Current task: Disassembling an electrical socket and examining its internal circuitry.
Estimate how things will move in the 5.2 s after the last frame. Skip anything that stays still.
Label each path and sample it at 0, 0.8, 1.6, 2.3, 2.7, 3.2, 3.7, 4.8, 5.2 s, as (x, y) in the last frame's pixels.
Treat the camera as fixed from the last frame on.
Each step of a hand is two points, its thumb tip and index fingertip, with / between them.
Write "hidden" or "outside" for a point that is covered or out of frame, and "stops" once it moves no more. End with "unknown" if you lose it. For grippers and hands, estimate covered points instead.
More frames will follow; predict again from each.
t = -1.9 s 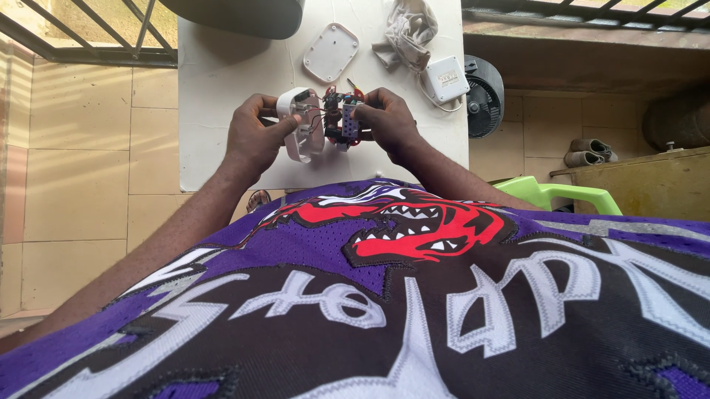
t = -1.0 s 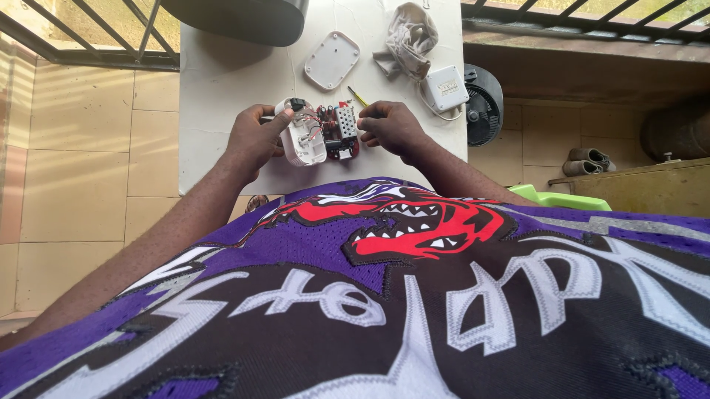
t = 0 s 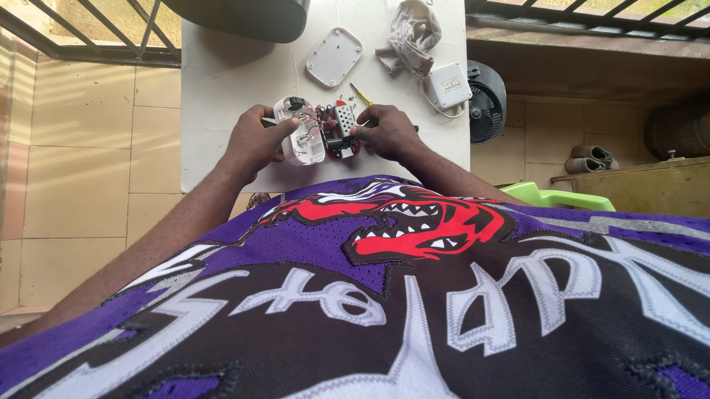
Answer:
white plastic socket housing: (300, 131) (301, 127) (285, 94) (285, 87) (282, 86) (294, 86) (298, 93) (296, 92) (294, 100)
red circuit board with perforated metal shield: (338, 130) (336, 123) (339, 109) (341, 106) (340, 102) (340, 112) (342, 121) (342, 120) (338, 131)
left hand: (296, 123)/(282, 121) (296, 128)/(277, 116) (335, 143)/(334, 111) (335, 116)/(332, 109) (335, 112)/(331, 106) (336, 118)/(331, 116) (335, 125)/(329, 118) (331, 128)/(326, 125) (332, 132)/(327, 132)
right hand: (353, 133)/(361, 126) (350, 155)/(351, 141) (344, 121)/(351, 114) (340, 115)/(347, 103) (339, 110)/(341, 94) (345, 110)/(344, 100) (347, 119)/(349, 106) (345, 118)/(344, 104) (345, 136)/(349, 119)

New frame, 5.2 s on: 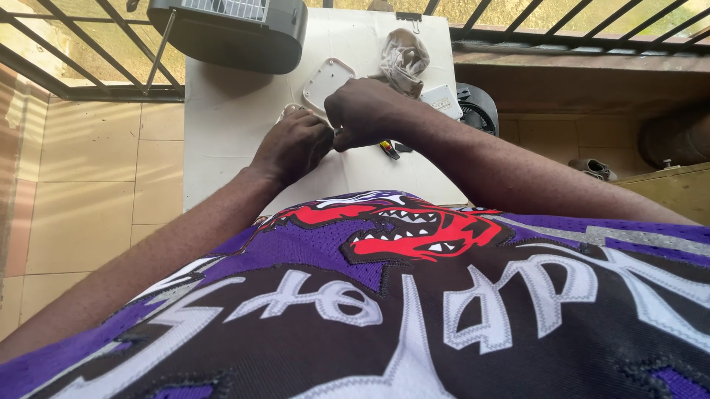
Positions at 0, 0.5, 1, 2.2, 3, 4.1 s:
white plastic socket housing: (291, 111) (292, 118) (297, 116) (312, 114) stops
red circuit board with perforated metal shield: (334, 140) (335, 143) (335, 141) (329, 142) (317, 152) (311, 153)
left hand: (328, 141)/(323, 141) (332, 151)/(325, 153) (332, 150)/(327, 151) (307, 145)/(304, 141) (303, 155)/(295, 149) (291, 150)/(297, 146)
right hand: (341, 144)/(344, 128) (343, 155)/(347, 142) (341, 156)/(342, 139) (322, 154)/(318, 137) (312, 174)/(310, 149) (313, 178)/(308, 150)

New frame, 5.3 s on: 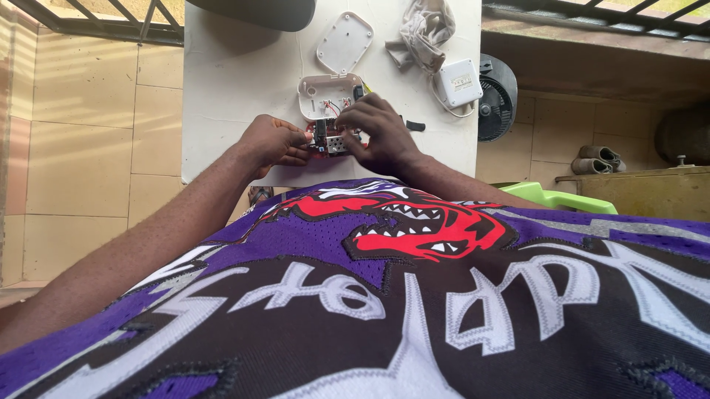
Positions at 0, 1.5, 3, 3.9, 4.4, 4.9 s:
white plastic socket housing: (328, 95) (328, 95) (338, 128) (338, 130) (333, 86) (312, 88)
red circuit board with perforated metal shield: (333, 139) (337, 127) (341, 110) (340, 110) (333, 102) (334, 124)
left hand: (309, 135)/(307, 139) (302, 115)/(300, 127) (306, 113)/(305, 117) (305, 113)/(302, 119) (295, 86)/(305, 104) (302, 129)/(298, 119)
right hand: (341, 141)/(340, 129) (367, 142)/(361, 125) (375, 101)/(373, 102) (373, 106)/(370, 102) (370, 110)/(366, 105) (364, 141)/(362, 137)

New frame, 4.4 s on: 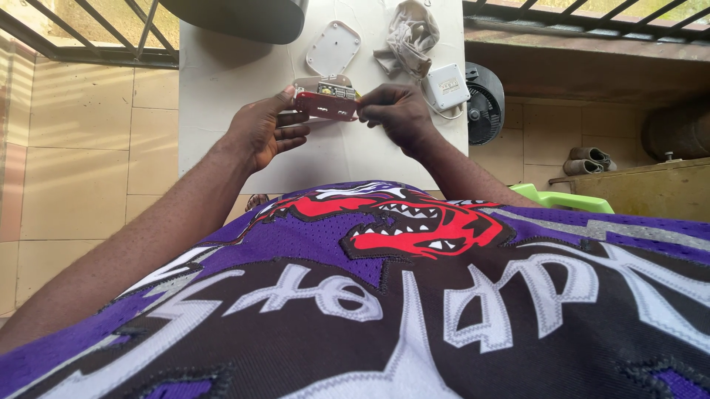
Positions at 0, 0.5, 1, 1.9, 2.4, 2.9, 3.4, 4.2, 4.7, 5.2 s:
white plastic socket housing: (323, 85) (323, 50) stops
red circuit board with perforated metal shield: (325, 102) (327, 124) (326, 127) (309, 150) (309, 150) (309, 150) (309, 150) (309, 150) (309, 150) hidden
crumpled grey-white cloth: (409, 41) (409, 41) (409, 41) (408, 29) (394, 37) (402, 55) (398, 34) (338, 97) (336, 101) (350, 112)
left hand: (288, 87)/(299, 105) (297, 131)/(292, 120) (303, 139)/(296, 128) (282, 148)/(279, 144) (291, 134)/(290, 134) (298, 128)/(297, 130) (345, 113)/(330, 55) (342, 86)/(354, 87) (346, 106)/(352, 94) (342, 111)/(341, 94)
right hand: (364, 111)/(360, 105) (359, 142)/(357, 137) (354, 138)/(354, 131) (420, 43)/(427, 14) (400, 67)/(407, 37) (414, 51)/(414, 48) (446, 25)/(417, 14) (352, 108)/(335, 95) (370, 86)/(372, 68) (353, 132)/(338, 116)

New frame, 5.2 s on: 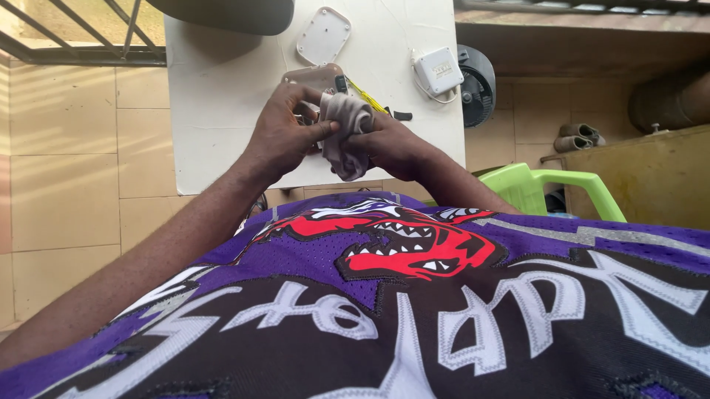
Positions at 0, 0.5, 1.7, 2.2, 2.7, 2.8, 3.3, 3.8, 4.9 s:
red circuit board with perforated metal shield: hidden hidden (332, 132) (340, 126) (339, 131) (338, 130) (331, 132) (333, 137) (321, 148)
crumpled grey-white cloth: (346, 132) (347, 125) (371, 136) (372, 130) (388, 127) (380, 125) (361, 112) (326, 105) (321, 125)
left hand: (337, 126)/(335, 108) (327, 124)/(325, 101) (315, 149)/(308, 124) (324, 140)/(331, 130) (328, 143)/(327, 137) (330, 145)/(328, 138) (324, 143)/(320, 140) (320, 146)/(314, 141) (310, 149)/(300, 141)
right hand: (349, 144)/(333, 129) (368, 88)/(334, 104) (366, 141)/(370, 132) (363, 132)/(366, 128) (380, 123)/(391, 125) (377, 122)/(386, 123) (360, 113)/(367, 113) (331, 106)/(337, 108) (323, 125)/(325, 117)

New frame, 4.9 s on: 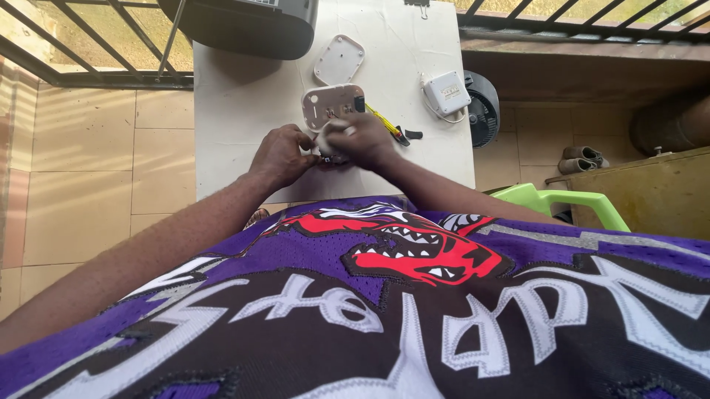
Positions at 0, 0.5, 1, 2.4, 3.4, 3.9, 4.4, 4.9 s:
red circuit board with perforated metal shield: (331, 157) hidden hidden (340, 141) (341, 145) stops
crumpled grey-white cloth: (331, 135) (318, 142) (318, 151) (385, 130) (372, 123) (373, 116) (373, 123) (376, 140)
left hand: (319, 158)/(310, 150) (319, 160)/(311, 151) (314, 156)/(312, 146) (318, 158)/(308, 146) (315, 157)/(307, 145) (316, 158)/(310, 146) (317, 160)/(307, 149) (309, 107)/(283, 90)
right hand: (333, 135)/(334, 128) (317, 152)/(316, 133) (317, 161)/(316, 143) (376, 134)/(382, 130) (361, 128)/(368, 126) (369, 118)/(373, 107) (363, 128)/(369, 123) (372, 143)/(376, 139)

